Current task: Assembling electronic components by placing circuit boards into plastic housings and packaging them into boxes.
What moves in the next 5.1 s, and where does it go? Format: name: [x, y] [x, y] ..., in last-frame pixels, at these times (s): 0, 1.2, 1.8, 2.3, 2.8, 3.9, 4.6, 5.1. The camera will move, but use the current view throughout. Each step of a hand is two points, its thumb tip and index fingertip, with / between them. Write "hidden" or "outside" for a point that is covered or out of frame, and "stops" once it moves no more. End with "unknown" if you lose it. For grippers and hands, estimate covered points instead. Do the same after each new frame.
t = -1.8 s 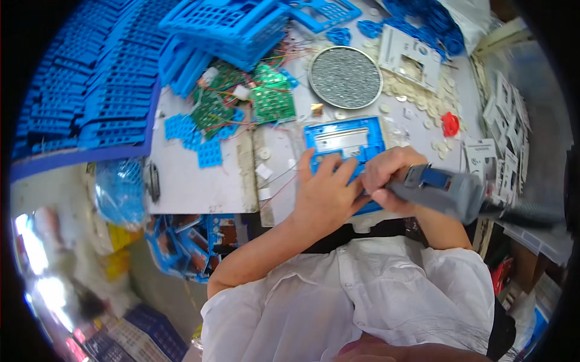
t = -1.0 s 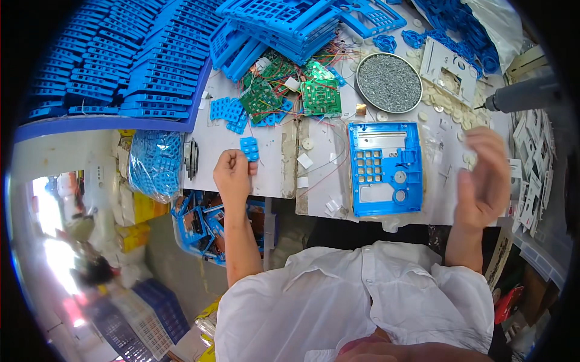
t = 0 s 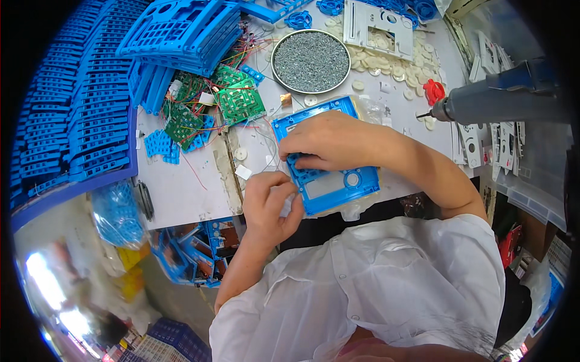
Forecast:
brown-backed circuit board with wires: [241, 102] [234, 101] [211, 136] [245, 129] [246, 158] [242, 164] [241, 167] [245, 171]
stack of blue plastic housings: [181, 34] [181, 34] [181, 34] [181, 34] [201, 7] [209, 22] stops
left hand: [295, 194]/[296, 183] [216, 121]/[215, 110] [198, 156]/[206, 148] [189, 104]/[159, 78] [184, 51]/[167, 26] [226, 187]/[241, 172] [233, 192]/[246, 173] [237, 195]/[246, 179]
right hand: [303, 169]/[292, 156] [324, 215]/[300, 168] [229, 132]/[232, 121] [242, 117]/[249, 114] [236, 149]/[245, 150] [309, 133]/[307, 126] [308, 181]/[304, 172] [308, 181]/[309, 172]

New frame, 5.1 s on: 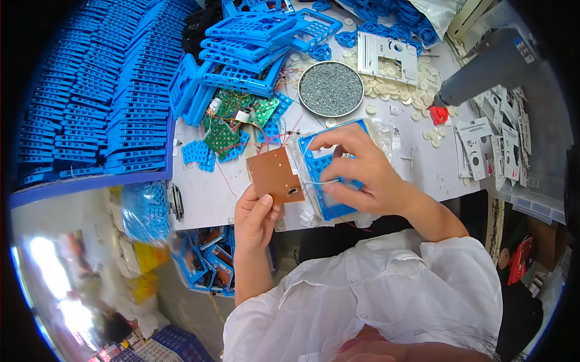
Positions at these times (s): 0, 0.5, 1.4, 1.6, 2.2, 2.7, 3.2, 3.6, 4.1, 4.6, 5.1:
gray electric screwdriver: [488, 68] [488, 68] [488, 68] [488, 68] [488, 68] [488, 68] [488, 68] [488, 68] [488, 68] [488, 68] [454, 40]
brown-backed circuit board with wires: [275, 176] [274, 187] [259, 173] [268, 173] [367, 227] [367, 228] [336, 172] [332, 171] stops
left hand: [265, 197]/[274, 185] [265, 203]/[264, 174] [252, 187]/[254, 167] [261, 189]/[275, 168] [345, 237]/[350, 228] [347, 241]/[351, 226] [335, 237]/[328, 201] [336, 237]/[329, 199] [326, 212]/[324, 188] [334, 203]/[334, 183] [322, 90]/[318, 89]
right hand: [325, 184]/[326, 177] [308, 190]/[299, 184] [325, 216]/[331, 227] [377, 235]/[382, 245] [378, 241]/[361, 220] [370, 234]/[356, 217] [334, 170]/[330, 157] [331, 169]/[328, 152] [334, 169]/[319, 129] [343, 160]/[323, 120] [439, 31]/outside

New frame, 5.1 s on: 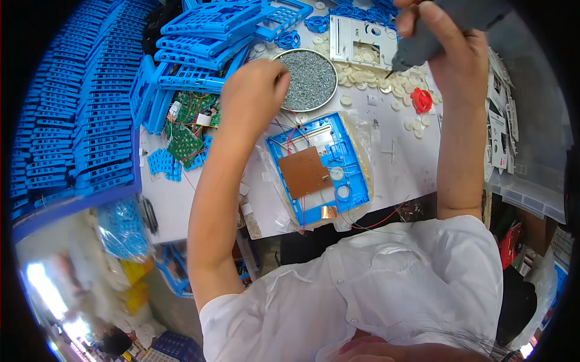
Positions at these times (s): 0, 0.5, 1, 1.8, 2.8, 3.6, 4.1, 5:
gray electric screwdriver: [446, 25] [451, 49] [401, 43] [446, 201] [378, 183] [348, 208] [393, 189] [365, 145]
left hand: [288, 85]/[284, 83] [294, 63]/[289, 64] [291, 53]/[286, 53] [320, 208]/[316, 208] [296, 194]/[291, 193] [304, 198]/[300, 195] [312, 198]/[310, 195] [309, 192]/[301, 191]
right hand: [429, 14]/outside [403, 82]/[374, 23] [352, 81]/[337, 50] [397, 263]/[379, 212] [305, 214]/[309, 186] [296, 218]/[303, 203] [350, 235]/[338, 190] [300, 175]/[315, 159]

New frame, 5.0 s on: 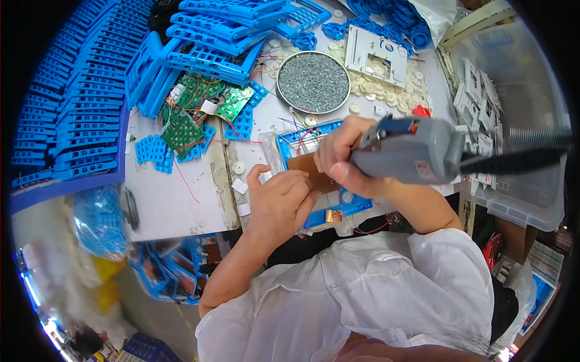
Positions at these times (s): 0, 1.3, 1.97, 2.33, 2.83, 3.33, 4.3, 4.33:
gray electric screwdriver: [408, 151] [361, 140] [347, 153] [458, 55] [496, 110] stops
left hand: [314, 194]/[307, 193] [300, 195]/[297, 184] [302, 197]/[296, 185] [298, 211]/[295, 201] [320, 226]/[319, 214] [308, 212]/[314, 206] [307, 219]/[306, 208] [307, 219]/[306, 208]
right hand: [323, 175]/[339, 160] [284, 180]/[297, 159] [284, 186]/[289, 167] [388, 81]/[393, 19] [354, 213]/[349, 205] [336, 213]/[334, 207] [325, 213]/[324, 207] [325, 214]/[324, 207]

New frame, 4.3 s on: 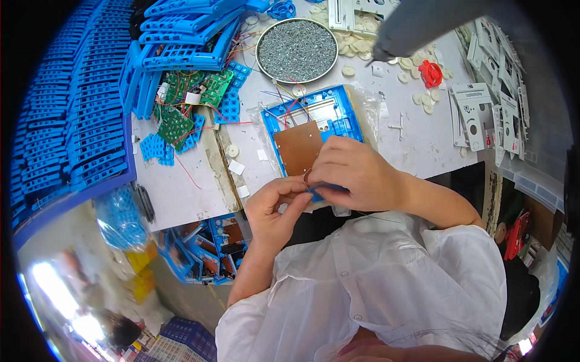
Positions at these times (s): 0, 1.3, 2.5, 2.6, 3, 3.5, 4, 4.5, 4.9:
small white backing paper: hidden [313, 179] [305, 181] [305, 181] [306, 181] [300, 182] [265, 184] stops
left hand: [306, 196]/[303, 185] [309, 189]/[311, 179] [296, 197]/[299, 190] [292, 190]/[293, 184] [305, 192]/[295, 181] [296, 193]/[292, 186] [289, 211]/[283, 210] [266, 169]/[270, 177] [271, 175]/[273, 183]
right hand: [322, 191]/[317, 184] [329, 192]/[328, 186] [324, 211]/[319, 182] [324, 212]/[319, 183] [327, 212]/[319, 186] [331, 212]/[317, 183] [330, 212]/[312, 182] [328, 213]/[304, 185] [329, 210]/[310, 180]

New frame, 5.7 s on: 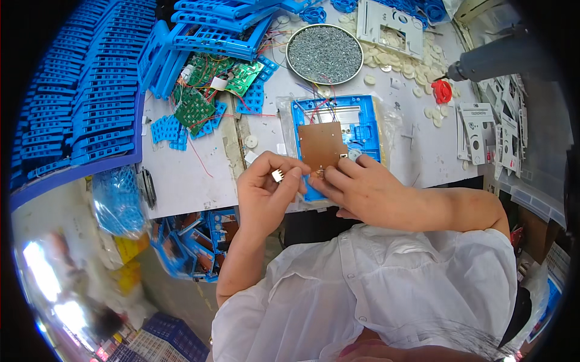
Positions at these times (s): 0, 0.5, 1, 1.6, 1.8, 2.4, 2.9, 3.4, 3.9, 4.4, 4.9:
left hand: [299, 171]/[293, 172] [293, 168]/[286, 143] [311, 173]/[313, 155] [348, 189]/[345, 180] [354, 188]/[350, 183] [350, 197]/[357, 188] [353, 196]/[359, 186] [345, 199]/[367, 188] [345, 207]/[368, 186] [353, 201]/[367, 187] [302, 110]/[297, 109]
right hand: [341, 211]/[317, 179] [342, 218]/[328, 180] [353, 217]/[334, 188] [412, 125]/[405, 115] [401, 164]/[397, 149] [381, 200]/[382, 195] [374, 191]/[379, 185] [377, 194]/[375, 187] [380, 188]/[377, 182] [381, 184]/[378, 177] [348, 106]/[353, 88]

